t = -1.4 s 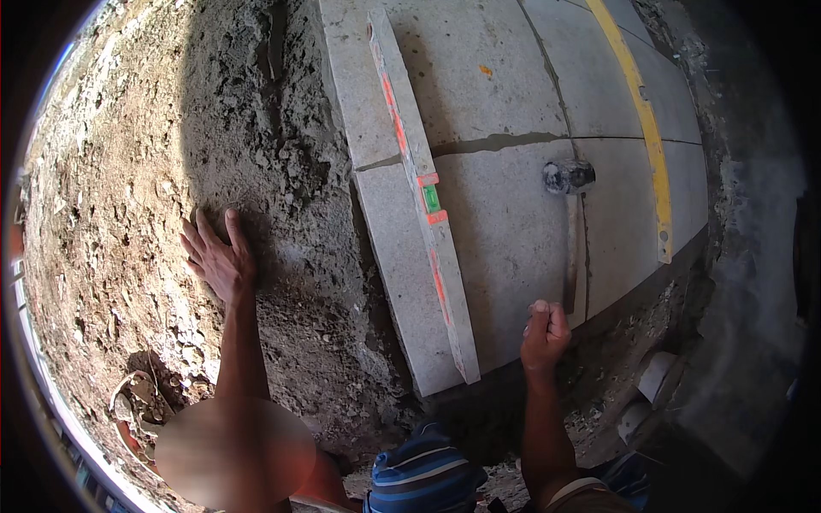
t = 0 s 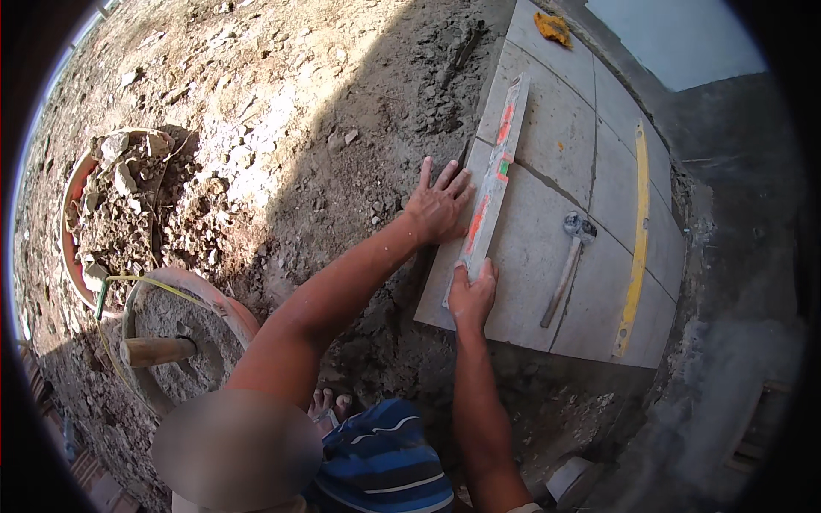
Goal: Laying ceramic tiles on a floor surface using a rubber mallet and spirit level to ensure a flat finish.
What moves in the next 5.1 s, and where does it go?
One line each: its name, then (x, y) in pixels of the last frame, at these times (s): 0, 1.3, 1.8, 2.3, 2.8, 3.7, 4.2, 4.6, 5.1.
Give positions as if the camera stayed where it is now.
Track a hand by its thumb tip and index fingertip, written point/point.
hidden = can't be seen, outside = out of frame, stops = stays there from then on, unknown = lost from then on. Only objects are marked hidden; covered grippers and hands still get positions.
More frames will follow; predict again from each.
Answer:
rubber mallet with wooden handle: (573, 251) (530, 211) (545, 293) (545, 280) stops
left hand: (467, 231)/(471, 186) (451, 238)/(471, 179) (438, 248)/(465, 183) (430, 241)/(465, 181) unknown
right hand: (461, 264)/(483, 258) (521, 250)/(519, 258) (530, 331)/(530, 327) (522, 314)/(524, 314) stops

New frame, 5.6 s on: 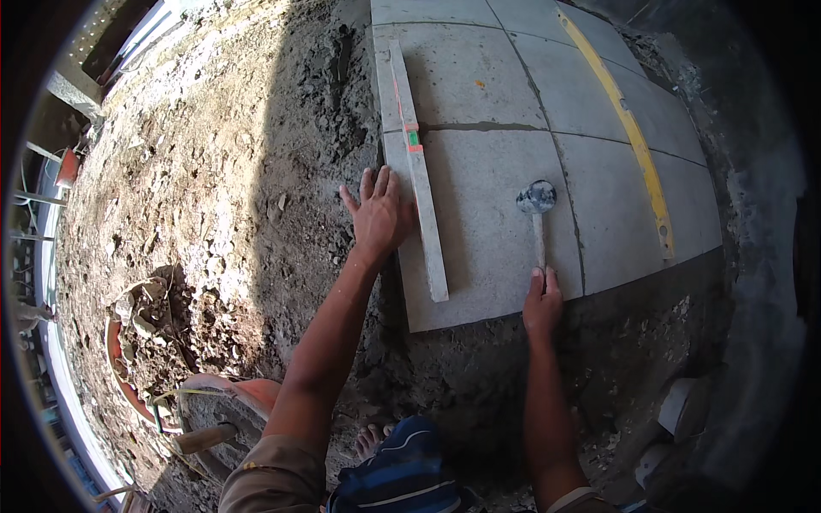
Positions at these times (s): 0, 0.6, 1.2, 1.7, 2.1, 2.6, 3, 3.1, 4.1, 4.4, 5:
rubber mallet with wooden handle: (538, 221) (532, 216) (533, 211) (520, 195) (529, 182) (531, 184) (536, 187) (541, 187) (526, 195) stops
left hand: (408, 203)/(390, 174) (393, 198)/(385, 170) (397, 203)/(389, 172) (402, 209)/(394, 179) (406, 209)/(395, 179) (345, 167)/(329, 148) (326, 168)/(303, 156) (330, 166)/(307, 153) (315, 168)/(295, 154) stops
right hand: (537, 270)/(541, 265) (530, 266)/(538, 264) (533, 261)/(541, 261) (530, 244)/(542, 235) (538, 230)/(552, 221) (539, 232)/(556, 226) (544, 234)/(562, 229) (547, 234)/(565, 229) (626, 222)/(648, 230) unknown

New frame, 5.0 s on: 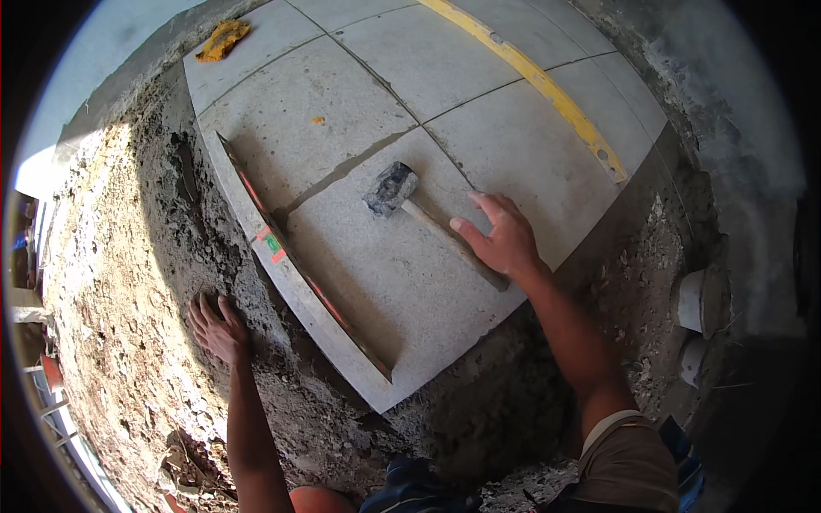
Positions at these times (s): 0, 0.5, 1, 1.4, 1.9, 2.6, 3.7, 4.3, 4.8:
rubber mallet with wooden handle: (422, 215) (458, 212) (461, 216) (458, 206) (466, 182) (459, 257) (549, 177) stops
left hand: (222, 299)/(199, 295) (228, 293)/(202, 289) (240, 296)/(209, 285) unknown
right hand: (461, 223)/(477, 192) (477, 242)/(484, 234) (478, 239)/(485, 231) (472, 229)/(478, 225) (483, 210)/(489, 204) (471, 278)/(476, 262) (445, 260)/(455, 217) (454, 252)/(467, 212) unknown

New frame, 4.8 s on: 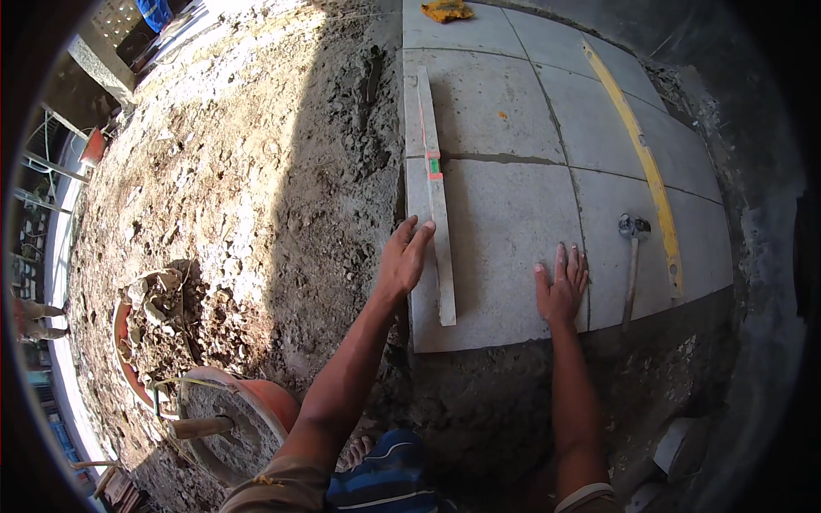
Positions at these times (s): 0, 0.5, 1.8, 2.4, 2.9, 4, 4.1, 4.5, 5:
rubber mallet with wooden handle: (635, 250) (635, 250) (372, 54) (352, 80) (362, 79) (361, 72) (348, 75) (359, 135) (565, 273)
left hand: (426, 226)/(416, 220) (411, 146)/(407, 156) (313, 201)/(291, 196) unknown

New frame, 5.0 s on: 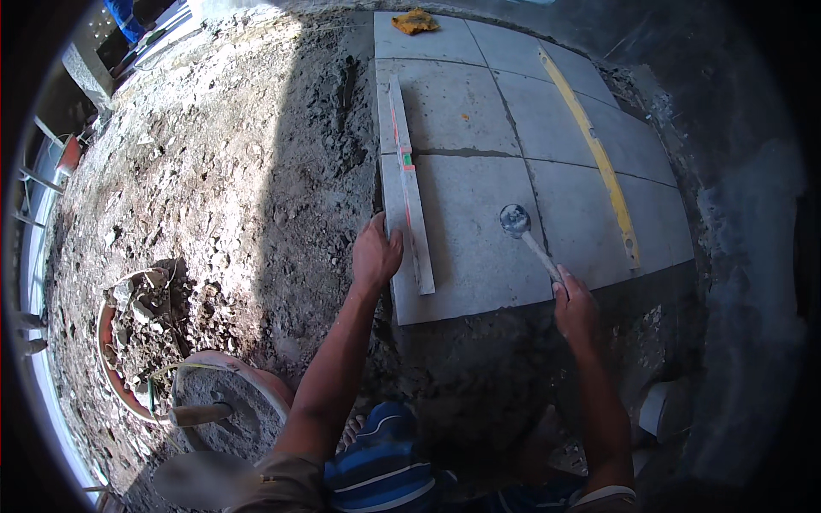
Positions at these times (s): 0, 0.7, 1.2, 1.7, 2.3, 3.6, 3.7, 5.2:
rubber mallet with wooden handle: (529, 240) (507, 252) (497, 245) (511, 242) (516, 241) (525, 221) (525, 221) (489, 242)
left hand: (395, 226)/(382, 214) (391, 239)/(380, 224) (394, 238)/(385, 227) (406, 242)/(388, 228) (389, 245)/(377, 232) (328, 219)/(292, 209) (328, 219)/(292, 210) (318, 207)/(284, 197)
right hand: (560, 288)/(563, 268) (529, 304)/(535, 286) (517, 298)/(522, 279) (522, 293)/(529, 274) (521, 296)/(528, 283) (523, 256)/(533, 253) (523, 256)/(533, 253) (501, 285)/(501, 288)

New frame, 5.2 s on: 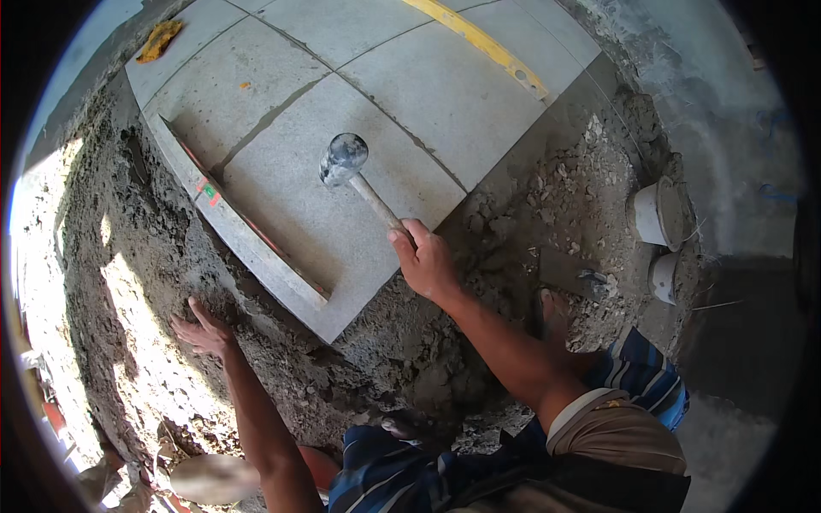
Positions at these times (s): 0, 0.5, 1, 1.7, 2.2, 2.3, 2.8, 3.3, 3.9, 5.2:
rubber mallet with wooden handle: (361, 186) (421, 235) (417, 240) (376, 146) (377, 149) (374, 145) (357, 135) (347, 121) (354, 131) (354, 131)
left hand: (195, 295)/(170, 308) (371, 259)/(338, 188) (370, 260)/(343, 185) (361, 244)/(336, 170) unknown
right hand: (398, 232)/(403, 230) (451, 282)/(452, 262) (449, 277)/(452, 257) (403, 186)/(407, 170) (405, 189)/(409, 171) (404, 185)/(407, 167) (392, 172)/(397, 156) (375, 151)/(380, 133) (529, 238)/(519, 217) (581, 283)/(586, 272)

